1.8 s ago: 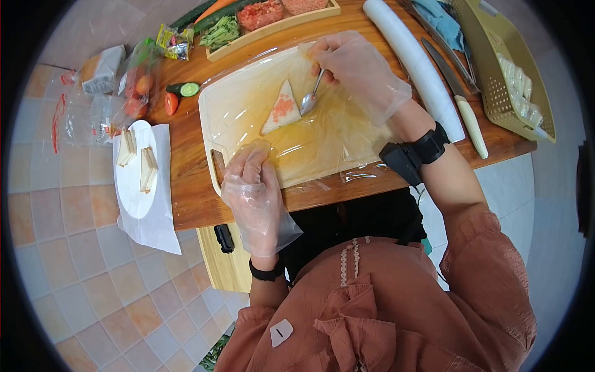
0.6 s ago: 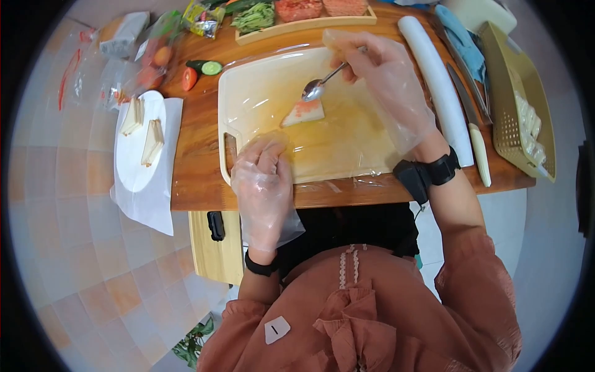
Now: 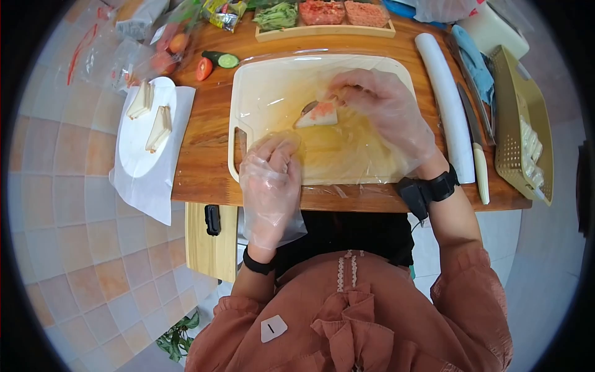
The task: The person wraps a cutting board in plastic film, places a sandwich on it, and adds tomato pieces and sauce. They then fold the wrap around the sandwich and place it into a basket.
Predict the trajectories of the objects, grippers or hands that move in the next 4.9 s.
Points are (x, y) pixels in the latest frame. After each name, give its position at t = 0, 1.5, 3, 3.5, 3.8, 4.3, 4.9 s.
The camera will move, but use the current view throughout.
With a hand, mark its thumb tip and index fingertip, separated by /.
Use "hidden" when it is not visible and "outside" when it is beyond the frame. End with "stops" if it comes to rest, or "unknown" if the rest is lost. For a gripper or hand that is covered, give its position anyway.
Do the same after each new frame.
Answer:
metal spoon: (320, 103) (322, 98) (340, 79) (347, 65) (370, 57) (375, 68) (366, 73)
left hand: (287, 155)/(292, 146) (288, 153)/(292, 146) (290, 154)/(294, 145) (292, 156)/(296, 144) (247, 159)/(252, 143) (124, 176)/(124, 161) (163, 135)/(150, 120)
right hand: (345, 96)/(331, 87) (346, 93)/(334, 79) (382, 54)/(367, 43) (379, 48)/(366, 48) (399, 49)/(384, 36) (391, 56)/(381, 45) (386, 58)/(376, 46)

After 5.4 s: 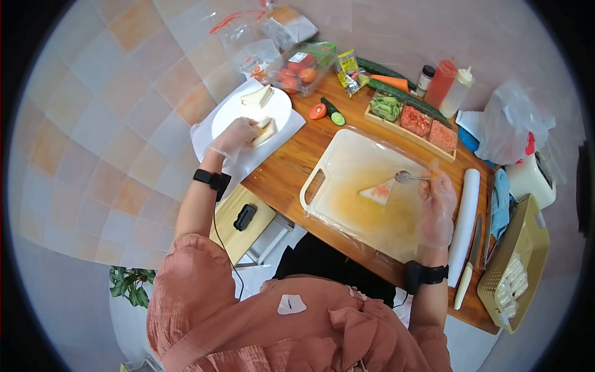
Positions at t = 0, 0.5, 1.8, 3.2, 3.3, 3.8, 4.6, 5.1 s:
metal spoon: (415, 178) (416, 167) (449, 140) stops
plain triangular bread slice: (263, 127) (262, 109) (334, 196) (385, 192) stops
left hand: (257, 133)/(259, 131) (253, 124)/(255, 117) (322, 208)/(327, 193) (360, 197)/(365, 183) (358, 195)/(365, 180) (357, 201)/(366, 186) stops
right hand: (435, 178)/(433, 168) (443, 174)/(439, 169) (419, 177)/(412, 176) (396, 196)/(406, 182) (396, 196)/(405, 182) stops

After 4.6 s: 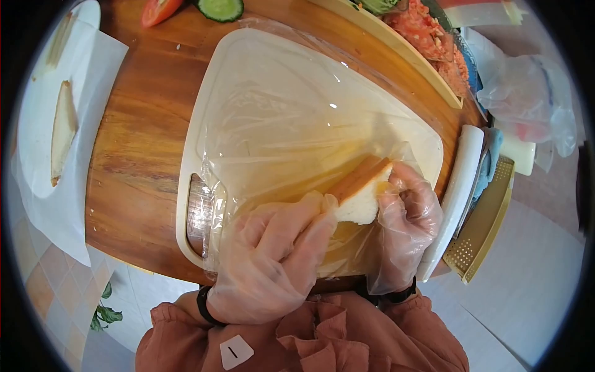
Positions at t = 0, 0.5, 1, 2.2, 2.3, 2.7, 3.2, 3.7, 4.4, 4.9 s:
plain triangular bread slice: (361, 198) (361, 198) (360, 199) (352, 196) (352, 197) (352, 206) (342, 190) (344, 192) (351, 196) (357, 202)
left hand: (305, 228)/(330, 210) (302, 230)/(329, 208) (304, 229)/(327, 210) (311, 228)/(327, 215) (309, 225)/(332, 218) (303, 265)/(335, 245) (305, 232)/(320, 190) (314, 231)/(319, 206) (318, 238)/(364, 210) (317, 247)/(361, 219)
right hand: (374, 194)/(392, 161) (374, 194)/(390, 163) (373, 191)/(392, 161) (375, 189)/(381, 170) (377, 190)/(381, 169) (372, 189)/(374, 164) (373, 187)/(382, 164) stops

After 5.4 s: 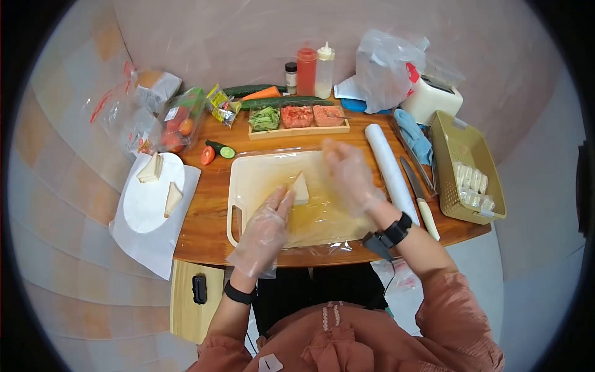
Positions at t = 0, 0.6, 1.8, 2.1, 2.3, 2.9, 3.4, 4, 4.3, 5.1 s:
metal spoon: (337, 116) (337, 115) hidden hidden (314, 96) (302, 107) (311, 112) (311, 108) (311, 107) (306, 109)
left hand: (284, 217)/(290, 192) (281, 216)/(282, 190) stops
right hand: (327, 155)/(327, 150) (344, 124)/(345, 124) (335, 101)/(331, 98) (332, 99)/(333, 98) (322, 88)/(319, 89) (303, 97)/(302, 100) (316, 101)/(319, 103) (310, 103)/(309, 105) (315, 97)/(314, 100) (303, 102)/(300, 99)

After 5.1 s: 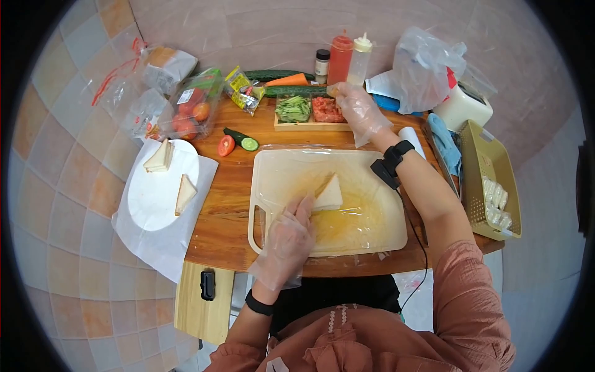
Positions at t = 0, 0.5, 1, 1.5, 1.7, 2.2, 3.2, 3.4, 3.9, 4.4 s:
metal spoon: (339, 103) (336, 104) (340, 102) (336, 102) (341, 102) (349, 99) (343, 173) (342, 180) stops
right hand: (339, 95)/(335, 91) (338, 92)/(333, 87) (339, 93)/(340, 92) (341, 90)/(336, 92) (339, 99)/(338, 99) (355, 90)/(350, 92) (361, 161)/(356, 167) (361, 167)/(354, 171) (362, 172)/(354, 172) (366, 177)/(358, 175)

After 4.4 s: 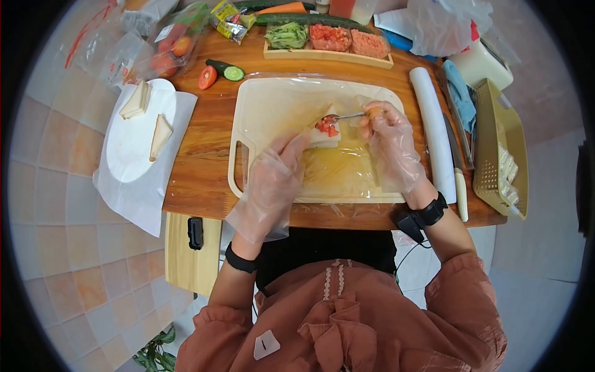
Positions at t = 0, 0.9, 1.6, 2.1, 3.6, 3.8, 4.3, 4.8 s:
metal spoon: (346, 116) (347, 114) (349, 110) (349, 113) (356, 111) stops
right hand: (371, 113)/(362, 109) (373, 113)/(365, 110) (377, 111)/(369, 107) (375, 112)/(365, 110) (385, 110)/(374, 107) stops

